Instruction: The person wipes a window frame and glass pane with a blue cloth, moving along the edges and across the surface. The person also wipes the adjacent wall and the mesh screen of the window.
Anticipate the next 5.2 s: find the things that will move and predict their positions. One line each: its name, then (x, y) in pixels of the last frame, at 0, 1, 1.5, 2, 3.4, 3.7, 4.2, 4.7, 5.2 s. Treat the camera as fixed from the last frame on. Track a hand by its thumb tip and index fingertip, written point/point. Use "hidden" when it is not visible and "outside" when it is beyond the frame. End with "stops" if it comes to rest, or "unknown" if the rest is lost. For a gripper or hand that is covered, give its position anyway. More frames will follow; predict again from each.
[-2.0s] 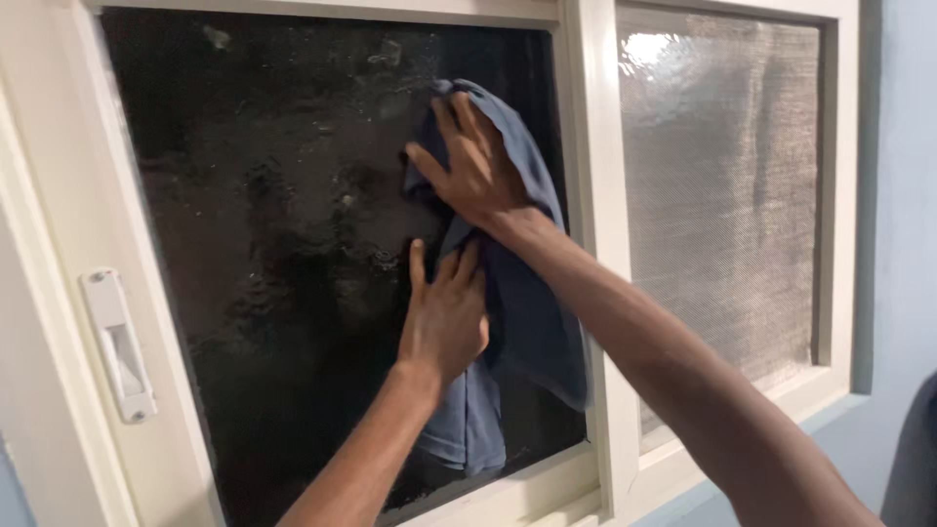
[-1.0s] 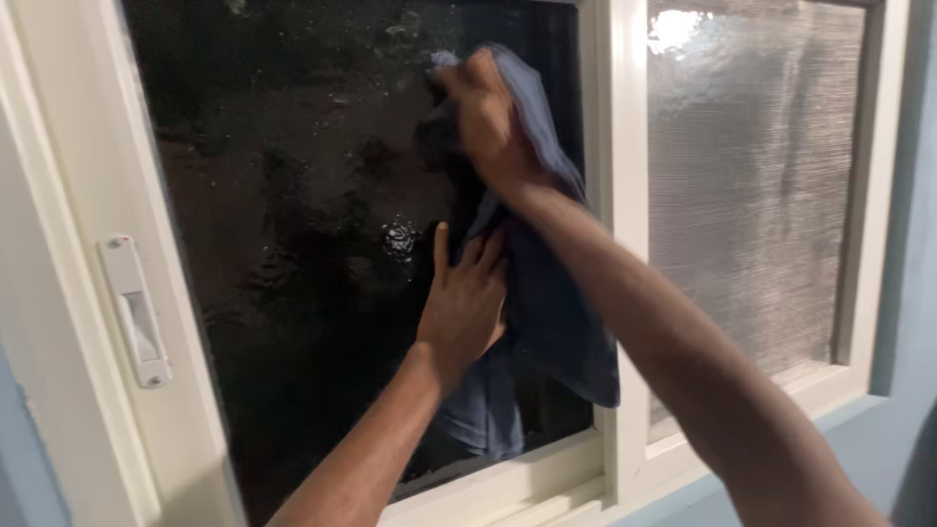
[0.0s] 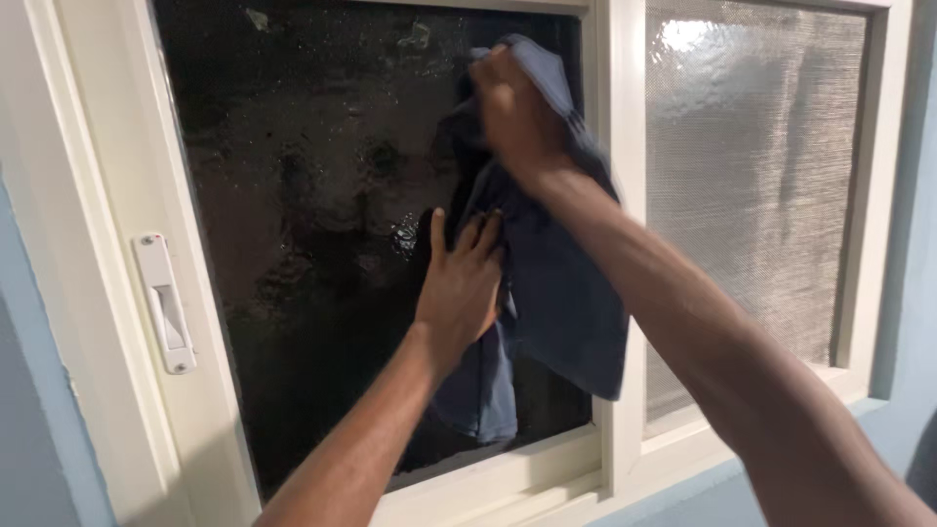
blue cloth: (527, 249) (496, 169) (353, 133) (250, 223) outside outside (318, 506) (327, 511) (328, 520)
left hand: (490, 283)/(490, 248) (476, 130)/(474, 105) (322, 92)/(312, 33) (185, 138)/(169, 132) outside outside (297, 513)/(282, 480) (299, 523)/(289, 499) (302, 525)/(291, 502)
right hand: (475, 76)/(480, 75) (518, 77)/(534, 67) (344, 47)/(370, 27) (210, 140)/(194, 116) outside outside/(302, 516) (306, 503)/(315, 436) (322, 508)/(337, 468) (321, 524)/(345, 500)

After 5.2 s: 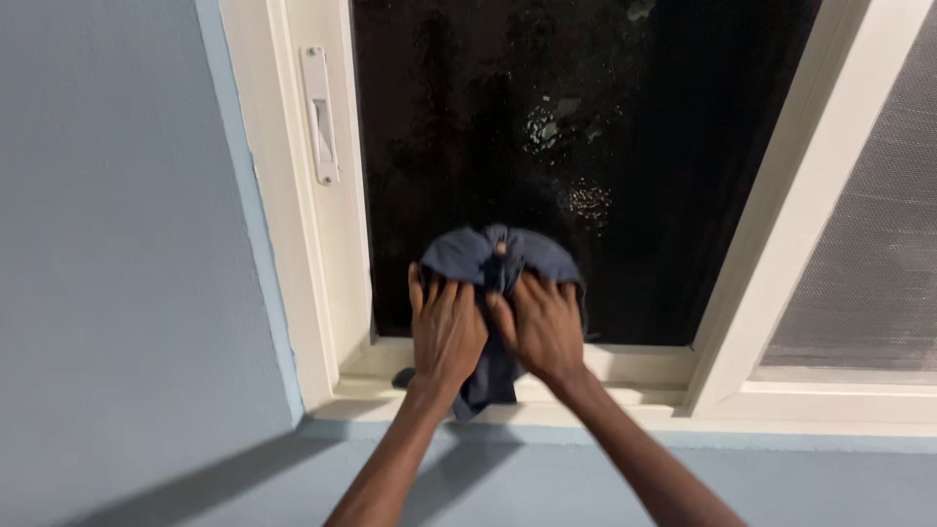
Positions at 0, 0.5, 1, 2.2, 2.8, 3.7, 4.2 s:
blue cloth: (493, 300) (480, 309) (495, 286) (519, 305) (572, 302) (632, 153) (590, 282)
left hand: (473, 297)/(466, 279) (470, 304)/(452, 277) (498, 291)/(484, 256) (524, 311)/(519, 287) (590, 304)/(588, 295) (647, 105)/(625, 111) (611, 281)/(597, 264)
right hand: (492, 299)/(509, 291) (475, 311)/(485, 293) (507, 306)/(524, 274) (535, 312)/(535, 301) (623, 285)/(592, 318) (655, 125)/(681, 108) (616, 279)/(626, 264)

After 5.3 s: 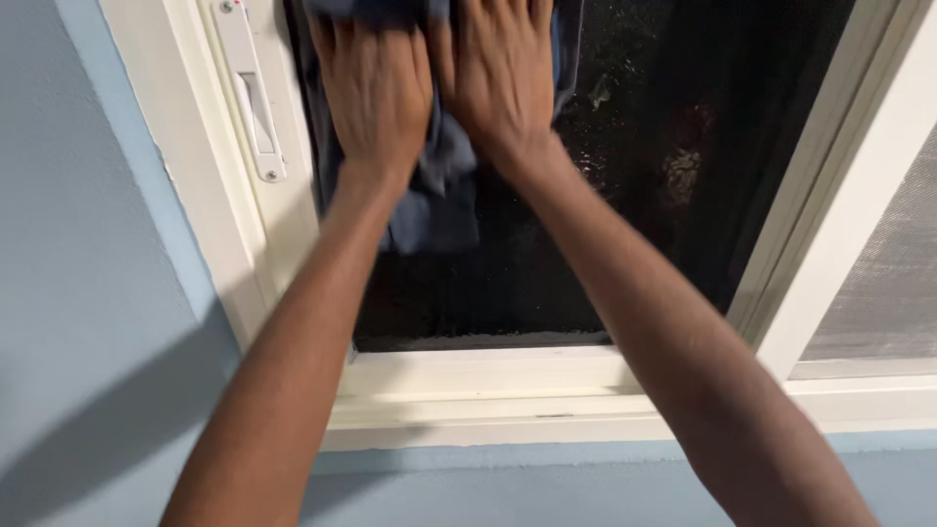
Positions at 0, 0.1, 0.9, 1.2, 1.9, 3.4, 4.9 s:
blue cloth: (436, 95) (435, 116) (446, 329) (366, 371) (484, 335) (400, 345) (397, 366)
left hand: (415, 25)/outside (425, 93)/(401, 54) (400, 345)/(405, 340) (340, 365)/(331, 357) (459, 339)/(465, 320) (370, 344)/(376, 330) (397, 375)/(406, 360)
right hand: (436, 23)/outside (435, 87)/(461, 11) (493, 363)/(496, 334) (378, 401)/(369, 346) (499, 357)/(520, 368) (431, 387)/(436, 357) (446, 386)/(444, 371)

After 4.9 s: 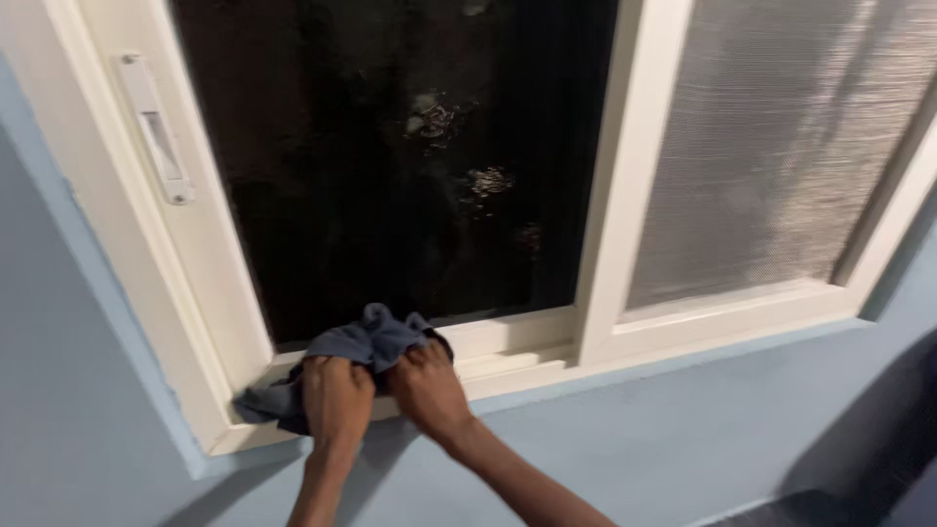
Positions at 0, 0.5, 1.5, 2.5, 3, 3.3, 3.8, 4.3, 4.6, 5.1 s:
blue cloth: (354, 359) (489, 308) (462, 199) (498, 19) outside outside (363, 72) (410, 144) (415, 253) (455, 281)
left hand: (355, 364)/(360, 353) (488, 304)/(491, 302) (470, 196)/(456, 169) outside outside outside (367, 55)/(335, 15) (459, 148)/(445, 133) (451, 258)/(453, 266) (469, 278)/(481, 266)
right hand: (395, 369)/(392, 358) (510, 291)/(513, 299) (467, 203)/(478, 143) outside outside outside (398, 74)/outside (451, 174)/(495, 126) (461, 274)/(491, 242) (498, 296)/(509, 273)

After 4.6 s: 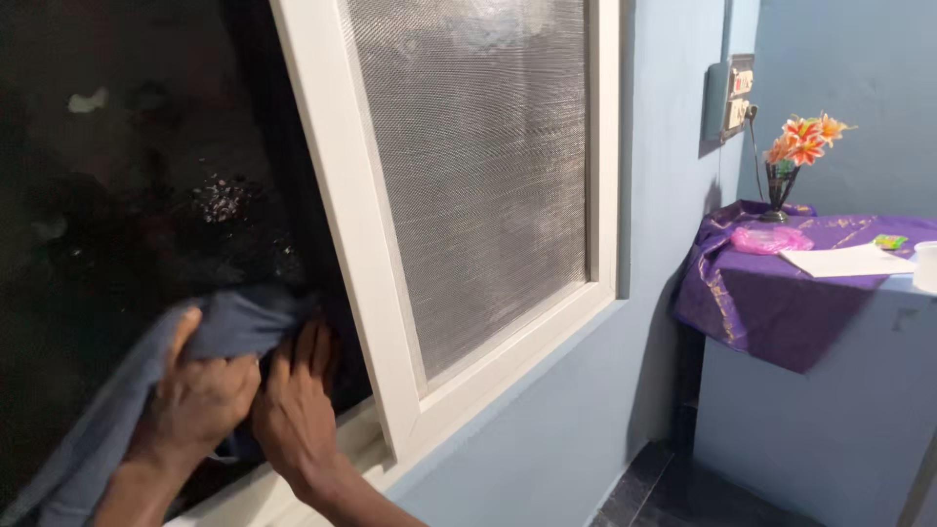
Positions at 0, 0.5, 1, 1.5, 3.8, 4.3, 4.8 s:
blue cloth: (190, 378) (250, 389) (430, 338) (351, 93) (583, 14) (579, 2) (596, 57)
left hand: (244, 366)/(251, 374) (269, 379)/(280, 359) (441, 330)/(445, 305) (356, 61)/(343, 52) outside unknown
right hand: (263, 379)/(288, 331) (310, 384)/(314, 354) (466, 322)/(457, 306) (369, 98)/(374, 45) (605, 13)/outside outside (601, 47)/(621, 16)

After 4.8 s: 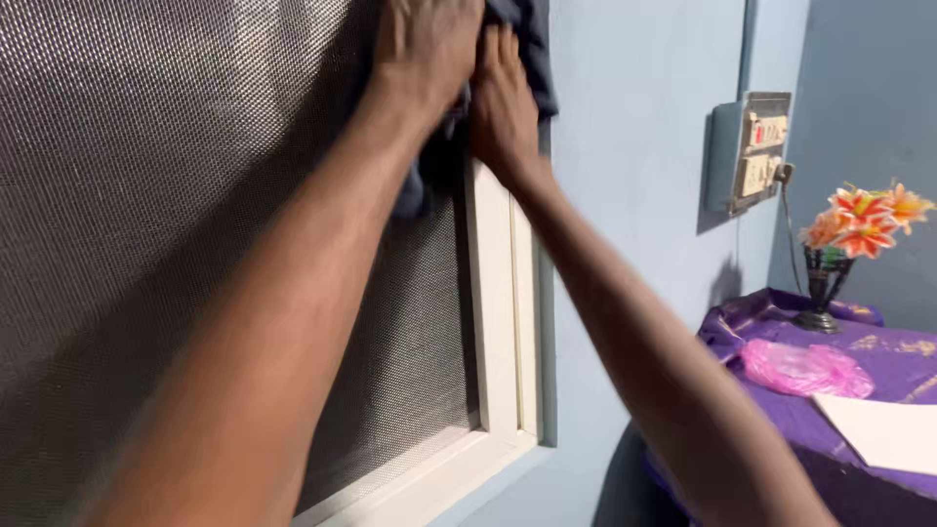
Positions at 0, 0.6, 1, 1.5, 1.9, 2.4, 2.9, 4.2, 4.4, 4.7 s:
blue cloth: (461, 88) (466, 344) (485, 195) (484, 109) (490, 156) (492, 216) (473, 501) outside outside outside
left hand: (463, 18)/(462, 7) (475, 326)/(468, 339) (496, 150)/(480, 158) (492, 48)/(489, 39) (500, 114)/(488, 106) (503, 202)/(475, 222) (487, 485)/(483, 496) outside outside outside
right hand: (477, 73)/(495, 18) (481, 374)/(501, 327) (490, 225)/(514, 167) (495, 105)/(513, 62) (488, 197)/(519, 144) (518, 243)/(529, 217) (513, 472)/(521, 424) outside outside outside

